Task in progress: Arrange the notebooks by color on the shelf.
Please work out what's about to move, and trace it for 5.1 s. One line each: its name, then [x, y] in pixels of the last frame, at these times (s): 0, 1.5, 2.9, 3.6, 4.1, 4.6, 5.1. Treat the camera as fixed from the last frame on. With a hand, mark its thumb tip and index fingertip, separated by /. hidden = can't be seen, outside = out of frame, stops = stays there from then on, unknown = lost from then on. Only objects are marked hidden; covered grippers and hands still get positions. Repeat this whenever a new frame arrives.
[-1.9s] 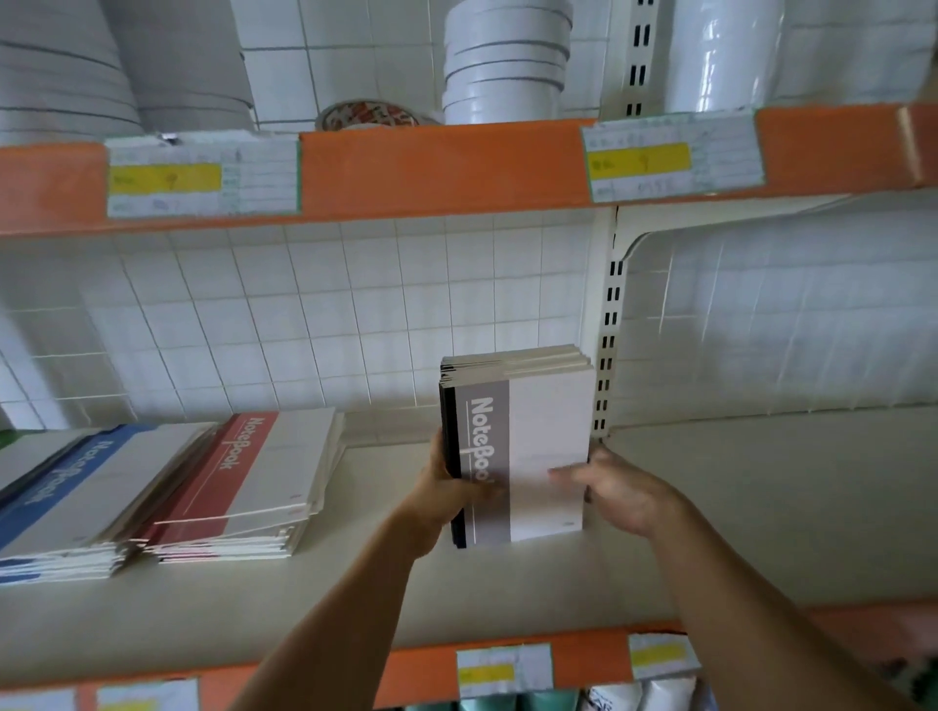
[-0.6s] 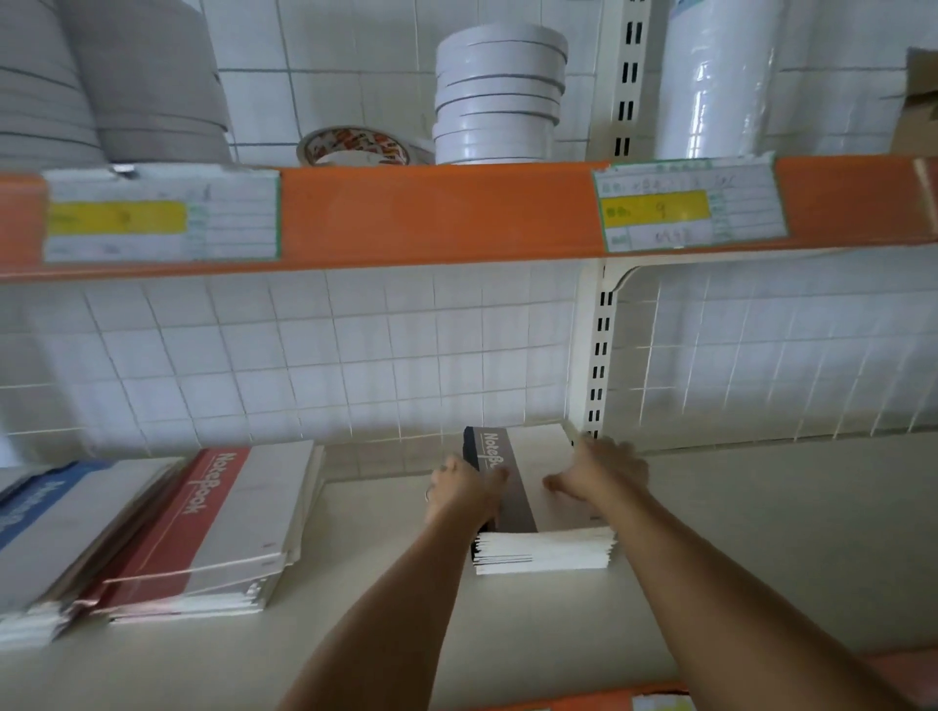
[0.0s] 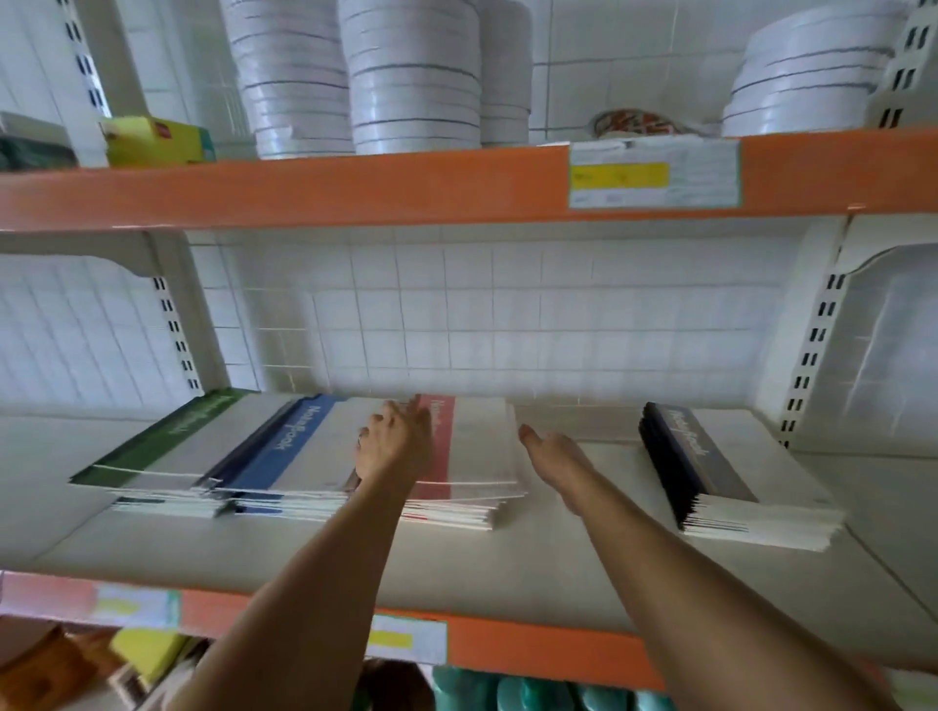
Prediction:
stack of red notebooks: [460, 459] [475, 462] [531, 436] [533, 434] [535, 433] [542, 433] [567, 458]
left hand: [420, 404]/[403, 412] [464, 450]/[456, 456] [516, 452]/[509, 401] [523, 445]/[509, 392] [518, 449]/[509, 398] [506, 471]/[500, 421] [546, 450]/[541, 464]
right hand: [522, 424]/[540, 443] [505, 452]/[527, 462] [580, 292]/[620, 280] [515, 337]/[559, 330] [650, 359]/[573, 376] [562, 477]/[574, 445] [572, 450]/[588, 473]

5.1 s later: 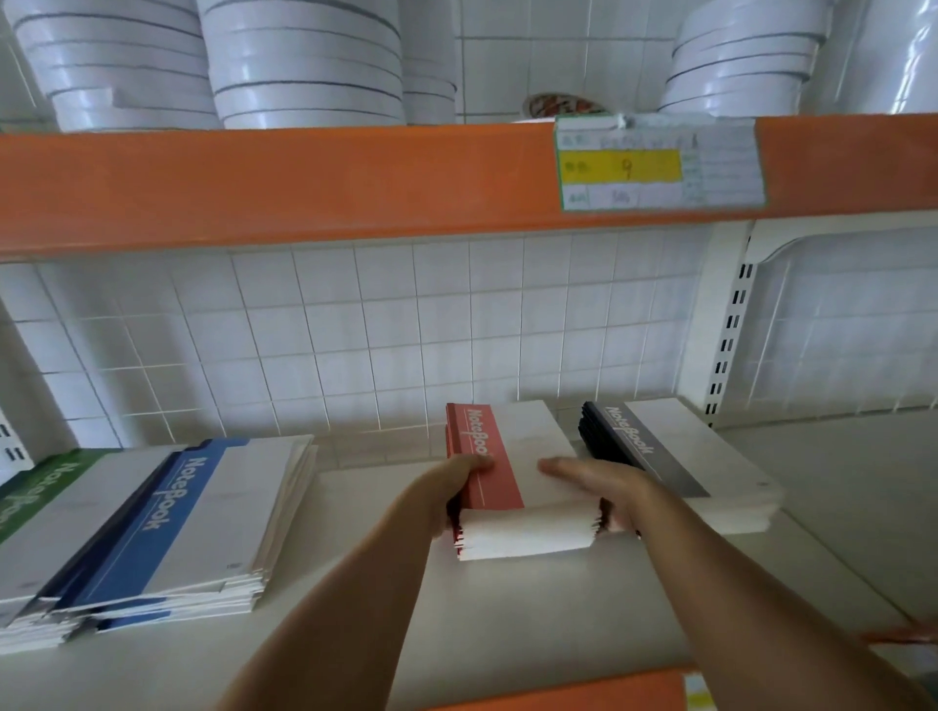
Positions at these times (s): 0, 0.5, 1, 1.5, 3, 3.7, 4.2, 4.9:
stack of red notebooks: [519, 478] [515, 480] [545, 471] stops
stack of blue notebooks: [188, 528] [188, 528] [188, 528] [184, 531] [250, 496] [205, 517] [229, 514] [247, 510]
left hand: [496, 473]/[492, 489] [414, 413]/[406, 427] [147, 477]/[139, 480] [146, 507]/[145, 494] [242, 539]/[235, 470] [236, 496]/[225, 440] [225, 514]/[237, 444] [230, 524]/[235, 453]
right hand: [525, 471]/[541, 489] [495, 441]/[512, 402] [239, 478]/[307, 495] [227, 491]/[263, 526] [307, 470]/[310, 480] [42, 446]/[169, 387] [167, 402]/[258, 375] [334, 400]/[370, 425]

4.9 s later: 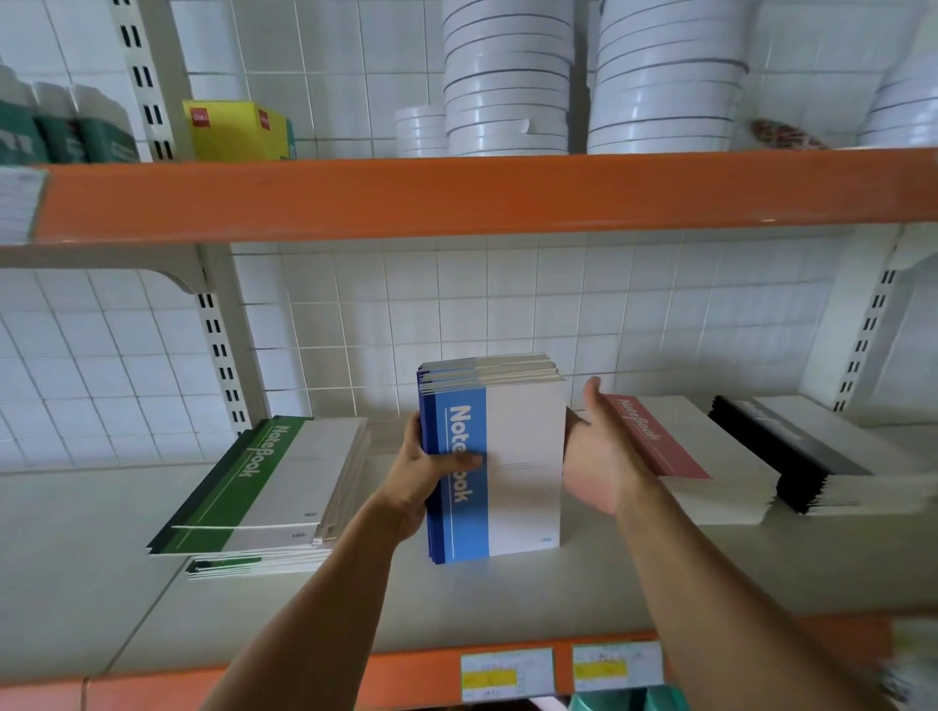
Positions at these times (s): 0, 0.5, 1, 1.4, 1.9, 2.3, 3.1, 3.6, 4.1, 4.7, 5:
stack of blue notebooks: [492, 460] [503, 452] [514, 470] stops
stack of green notebooks: [270, 493] [270, 493] [270, 493] [270, 493] [270, 493] [275, 493] [295, 491] [293, 495] [292, 482] [297, 472] [287, 480]
left hand: [482, 470]/[455, 417] [483, 460]/[463, 445] [494, 461]/[479, 471] [459, 426]/[425, 434] [208, 437]/[196, 463] [220, 448]/[236, 512] [262, 455]/[271, 508] [273, 480]/[259, 512] [262, 491]/[267, 476] [270, 504]/[279, 438] [272, 499]/[272, 432]
right hand: [571, 370]/[560, 400] [529, 442]/[529, 442] [531, 450]/[536, 467] [535, 440]/[580, 435] [350, 451]/[385, 454] [312, 465]/[356, 488] [327, 466]/[354, 484] [331, 463]/[366, 478] [315, 495]/[346, 485] [340, 417]/[368, 428] [377, 370]/[359, 412]

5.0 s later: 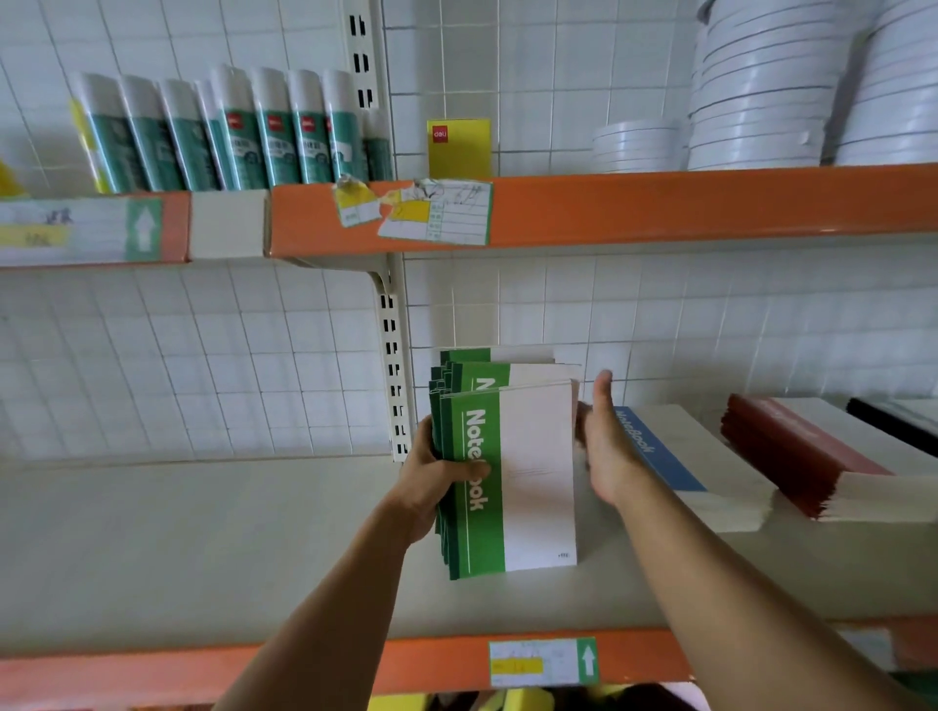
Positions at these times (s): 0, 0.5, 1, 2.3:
left hand: [485, 484]/[465, 424] [494, 465]/[481, 411] [499, 484]/[478, 413] [490, 465]/[475, 469]
right hand: [596, 364]/[540, 406] [438, 393]/[468, 348] [449, 381]/[480, 351] [531, 456]/[532, 464]

